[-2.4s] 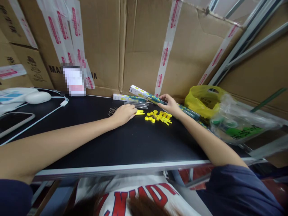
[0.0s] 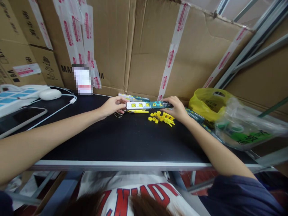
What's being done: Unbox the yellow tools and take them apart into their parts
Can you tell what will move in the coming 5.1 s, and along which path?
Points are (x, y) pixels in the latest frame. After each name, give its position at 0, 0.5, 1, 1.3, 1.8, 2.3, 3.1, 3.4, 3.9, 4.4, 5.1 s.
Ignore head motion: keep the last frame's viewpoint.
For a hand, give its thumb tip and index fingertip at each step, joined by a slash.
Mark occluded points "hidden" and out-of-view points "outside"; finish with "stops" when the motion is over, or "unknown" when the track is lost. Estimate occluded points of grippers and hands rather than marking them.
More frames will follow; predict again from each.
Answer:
long white and green tool box: (151, 105) (152, 102) (152, 104) (151, 104) (151, 104) (153, 102) (154, 101) (163, 103) (165, 101) (163, 101) (158, 109)
yellow tool with clear barrel: hidden hidden hidden hidden hidden hidden hidden hidden hidden (133, 113) (126, 106)
left hand: (128, 106)/(129, 103) (124, 104)/(128, 101) (128, 105)/(127, 109) (128, 107)/(128, 109) (126, 106)/(128, 104) (130, 110)/(130, 103) (132, 112)/(133, 110) (137, 118)/(140, 116) (132, 110)/(136, 113) (131, 113)/(131, 112) (129, 107)/(127, 108)
right hand: (161, 109)/(160, 102) (163, 107)/(164, 102) (163, 108)/(164, 102) (162, 108)/(163, 103) (162, 108)/(163, 102) (167, 102)/(169, 96) (174, 96)/(173, 91) (187, 89)/(181, 86) (191, 89)/(185, 84) (186, 88)/(184, 89) (166, 110)/(163, 106)

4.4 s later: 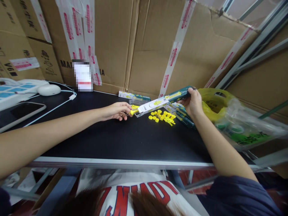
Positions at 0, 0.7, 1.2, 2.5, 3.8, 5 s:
long white and green tool box: (165, 100) (159, 108) (173, 99) (189, 106) stops
yellow tool with clear barrel: (134, 112) (127, 103) (120, 88) (130, 101) (129, 116) (129, 118)
small yellow end cap: hidden hidden (138, 99) (146, 115) (149, 120) (148, 122)
left hand: (132, 112)/(132, 110) (130, 105)/(128, 106) (112, 76)/(109, 83) (122, 89)/(121, 95) (136, 121)/(140, 116) (136, 118)/(136, 118)
right hand: (188, 88)/(186, 88) (167, 109)/(164, 105) (183, 102)/(182, 99) (161, 108)/(160, 107) (150, 116)/(152, 125) (149, 119)/(151, 127)

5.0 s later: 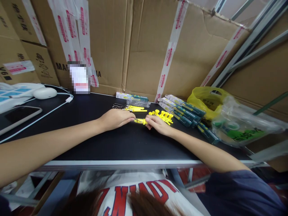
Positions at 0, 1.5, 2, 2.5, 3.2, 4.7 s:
left hand: (133, 119)/(134, 119) (132, 124)/(132, 120) stops
right hand: (146, 118)/(149, 127) (144, 123)/(147, 124) (144, 126)/(147, 125) (145, 123)/(147, 126) (146, 122)/(147, 124) (145, 125)/(145, 124)

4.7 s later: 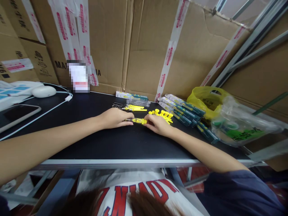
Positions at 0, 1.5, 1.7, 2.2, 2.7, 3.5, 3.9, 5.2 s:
small yellow end cap: (145, 121) (145, 122) (145, 121) (145, 122) (146, 123) (145, 122) (145, 123) (153, 112)
right hand: (145, 125)/(145, 123) (146, 121)/(147, 125) (145, 123)/(146, 123) (145, 121)/(146, 123) (143, 129)/(146, 122) (143, 127)/(145, 122) (144, 127)/(145, 123) (150, 114)/(152, 114)

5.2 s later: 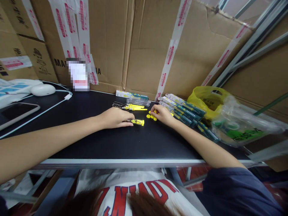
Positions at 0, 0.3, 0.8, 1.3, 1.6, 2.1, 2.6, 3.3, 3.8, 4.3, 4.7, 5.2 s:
left hand: (132, 125)/(133, 120) (132, 124)/(133, 120) (132, 125)/(133, 120) (132, 124)/(133, 121) (132, 124)/(133, 121) (132, 125)/(133, 121) (132, 125)/(133, 121) (133, 124)/(134, 119) (133, 117)/(136, 119) stops
right hand: (151, 113)/(152, 113) (151, 113)/(151, 114) (152, 112)/(150, 113) (149, 113)/(148, 114) (148, 113)/(147, 114) (149, 113)/(149, 112) (146, 115)/(146, 113) (142, 126)/(142, 121) (146, 121)/(150, 123) (141, 120)/(142, 123) (141, 121)/(142, 123) (142, 122)/(142, 124)

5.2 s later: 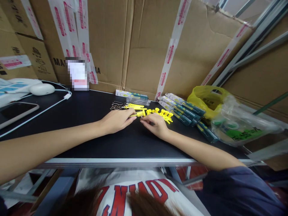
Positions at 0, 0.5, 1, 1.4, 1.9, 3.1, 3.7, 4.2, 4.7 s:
yellow tool with clear barrel: (126, 117) (123, 120) (121, 121) (120, 122) (120, 121) (122, 129) (119, 124) stops
thin metal wire clip: hidden hidden hidden hidden hidden (143, 123) (142, 122) (125, 107) (115, 101)
left hand: (135, 117)/(133, 116) (134, 120)/(130, 120) (135, 122)/(135, 118) (135, 122)/(132, 122) (134, 123)/(133, 121) (139, 140)/(134, 134) (138, 131)/(134, 127) stops
right hand: (141, 122)/(142, 123) (142, 124)/(143, 126) (140, 124)/(143, 126) (140, 126)/(142, 128) (140, 126)/(143, 128) (143, 117)/(141, 118) (142, 116)/(142, 116) (128, 108)/(128, 107) (115, 100)/(116, 101)

